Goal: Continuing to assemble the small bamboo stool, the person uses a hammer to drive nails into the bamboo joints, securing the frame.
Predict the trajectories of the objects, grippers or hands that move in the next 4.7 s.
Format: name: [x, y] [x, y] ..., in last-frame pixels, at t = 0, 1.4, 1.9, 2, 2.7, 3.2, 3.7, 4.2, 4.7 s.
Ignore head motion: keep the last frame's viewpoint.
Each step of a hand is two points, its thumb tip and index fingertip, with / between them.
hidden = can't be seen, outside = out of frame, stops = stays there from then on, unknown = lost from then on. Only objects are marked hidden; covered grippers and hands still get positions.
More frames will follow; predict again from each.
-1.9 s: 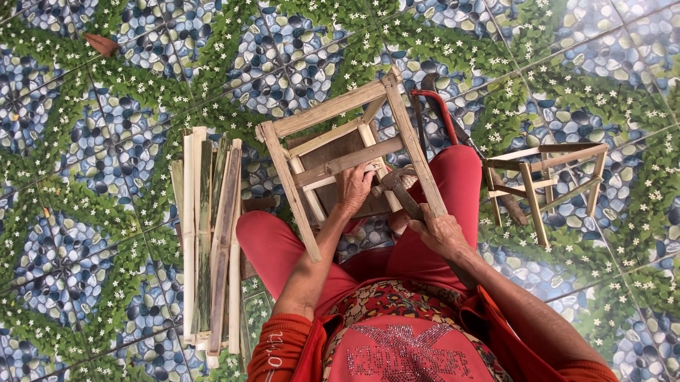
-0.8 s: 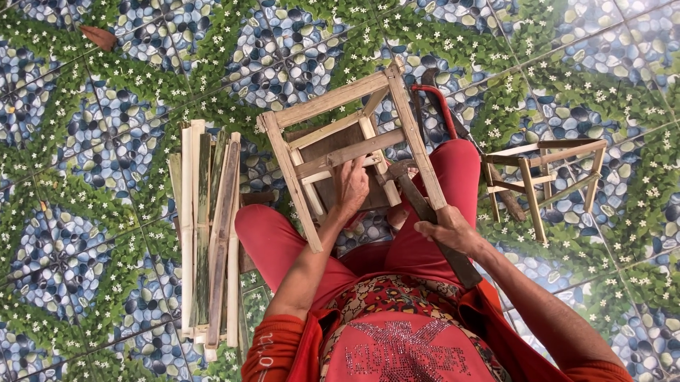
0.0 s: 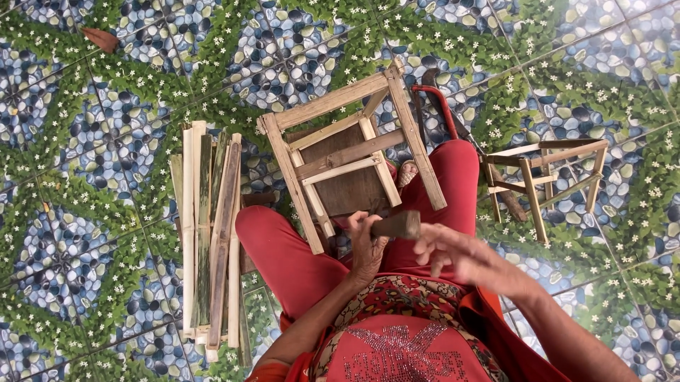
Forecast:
claw hammer with dark wooden handle: [380, 228] [380, 160] [361, 180] [367, 186] [378, 196] [377, 197] [381, 198] [386, 197] [383, 193]
left hand: [388, 231]/[381, 219] [368, 168]/[369, 157] [372, 166]/[370, 158] [372, 167]/[370, 158] [368, 172]/[370, 163] stops
right hand: [457, 270]/[416, 231] [352, 134]/[362, 142] [327, 194]/[327, 191] [327, 209]/[325, 204] [348, 255]/[349, 243] [354, 258]/[349, 249] [374, 260]/[369, 253] [385, 257]/[379, 255] [395, 255]/[388, 253]

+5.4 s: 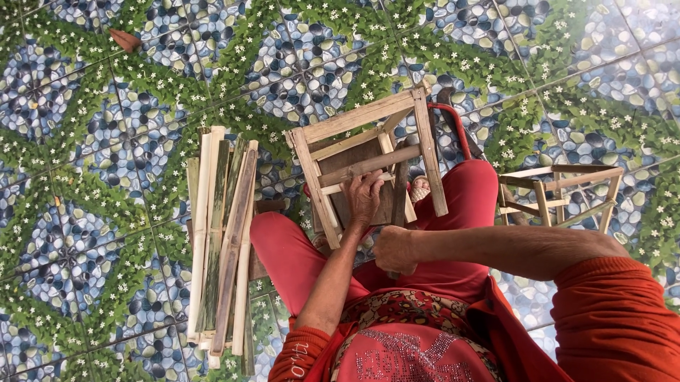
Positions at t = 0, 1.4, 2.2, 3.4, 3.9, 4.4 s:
claw hammer with dark wooden handle: [398, 204] [403, 206] [403, 205] [407, 218] stops
left hand: [383, 181]/[382, 173] [381, 176]/[381, 173] [373, 149]/[371, 163] stops
right hand: [403, 265]/[398, 261] [410, 267]/[404, 263] [408, 268]/[408, 266] [398, 268]/[399, 268] [397, 269]/[401, 272] [386, 265]/[388, 267]

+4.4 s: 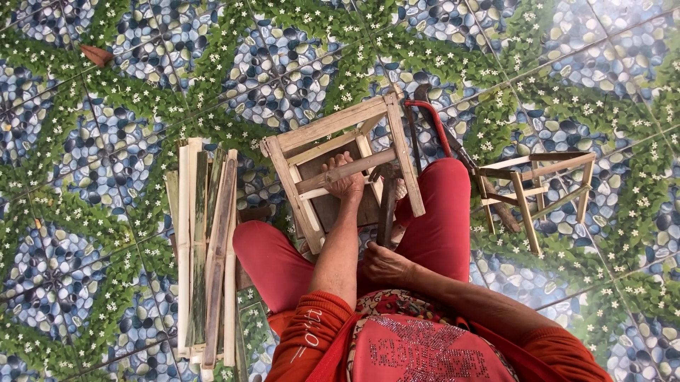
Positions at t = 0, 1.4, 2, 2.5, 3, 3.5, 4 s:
claw hammer with dark wooden handle: [386, 215] [388, 213] [384, 218] [395, 209] [400, 209] [388, 209] [340, 191]
left hand: [347, 151]/[346, 162] [347, 149]/[346, 159] [350, 149]/[348, 160] [349, 148]/[347, 159] [347, 148]/[347, 160] [349, 152]/[345, 160] [350, 180]/[330, 169]
right hand: [369, 262]/[371, 264] [380, 267]/[382, 268] [364, 258]/[370, 262] [392, 265]/[393, 267] [391, 264]/[398, 266] [382, 264]/[381, 265] [322, 214]/[329, 215]

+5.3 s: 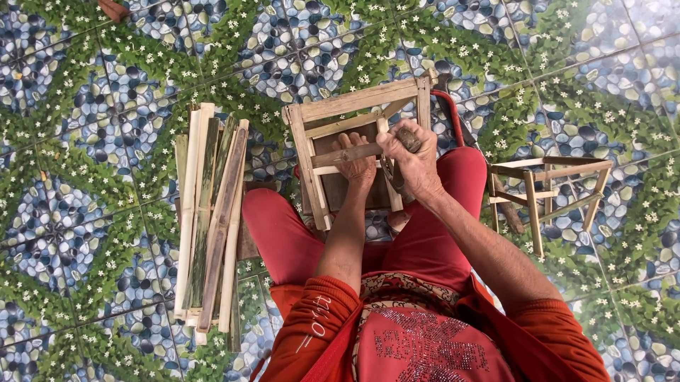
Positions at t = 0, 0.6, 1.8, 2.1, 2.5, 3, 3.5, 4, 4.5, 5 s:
claw hammer with dark wooden handle: [397, 161] [398, 160] [391, 144] [394, 142] [393, 140] [381, 136] [389, 193] stops
right hand: [375, 134]/[385, 144] [378, 127]/[387, 141] [368, 99]/[374, 110] [372, 90]/[379, 104] [371, 89]/[378, 101] [347, 137]/[362, 144] [360, 252]/[368, 241] [381, 250]/[380, 244] [385, 251]/[381, 245] [378, 252]/[375, 250]

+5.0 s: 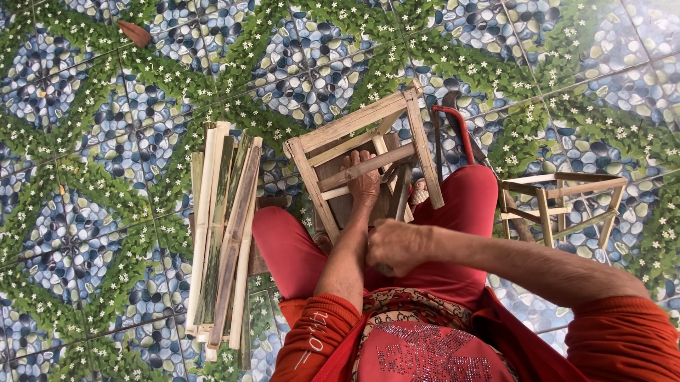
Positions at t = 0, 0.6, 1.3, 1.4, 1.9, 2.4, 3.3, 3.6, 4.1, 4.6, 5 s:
claw hammer with dark wooden handle: [397, 207] [399, 176] [411, 169] [412, 170] [427, 191] [430, 194] [398, 235] [401, 240] [402, 249] [405, 259] [386, 258]
left hand: [375, 156]/[367, 161] [371, 157]/[363, 162] [372, 154]/[366, 161] [372, 154]/[367, 161] [380, 170]/[373, 168] [379, 226]/[381, 201] [392, 243]/[389, 223] [391, 242]/[384, 228] [338, 252]/[340, 246] [342, 209]/[336, 193] [333, 211]/[332, 190]
right hand: [387, 268]/[383, 265] [368, 166]/[382, 176] [411, 126]/[424, 125] [415, 123]/[428, 124] [464, 168]/[479, 167] [463, 172]/[481, 163] [382, 253]/[370, 248] [389, 259]/[382, 260] [393, 265]/[383, 270] [398, 274]/[383, 275] [376, 281]/[369, 279]

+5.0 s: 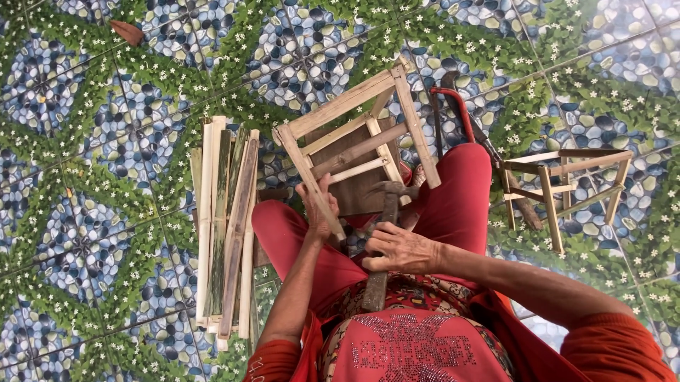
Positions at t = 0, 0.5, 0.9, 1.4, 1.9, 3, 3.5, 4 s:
claw hammer with dark wooden handle: [384, 240] [379, 235] [413, 226] [412, 236] [412, 236] [412, 234] [410, 235] [401, 226]
left hand: [331, 197]/[329, 175] [331, 195]/[330, 177] [339, 195]/[339, 179] [337, 194]/[333, 177] [367, 172]/[366, 162] [352, 187]/[347, 169] [347, 228]/[323, 206] [319, 216]/[305, 197]
right hand: [373, 262]/[366, 261] [373, 259]/[372, 259] [420, 250]/[424, 250] [401, 187]/[389, 177] [388, 157]/[384, 158] [424, 239]/[404, 236] [418, 246]/[406, 249] [396, 231]/[384, 219]

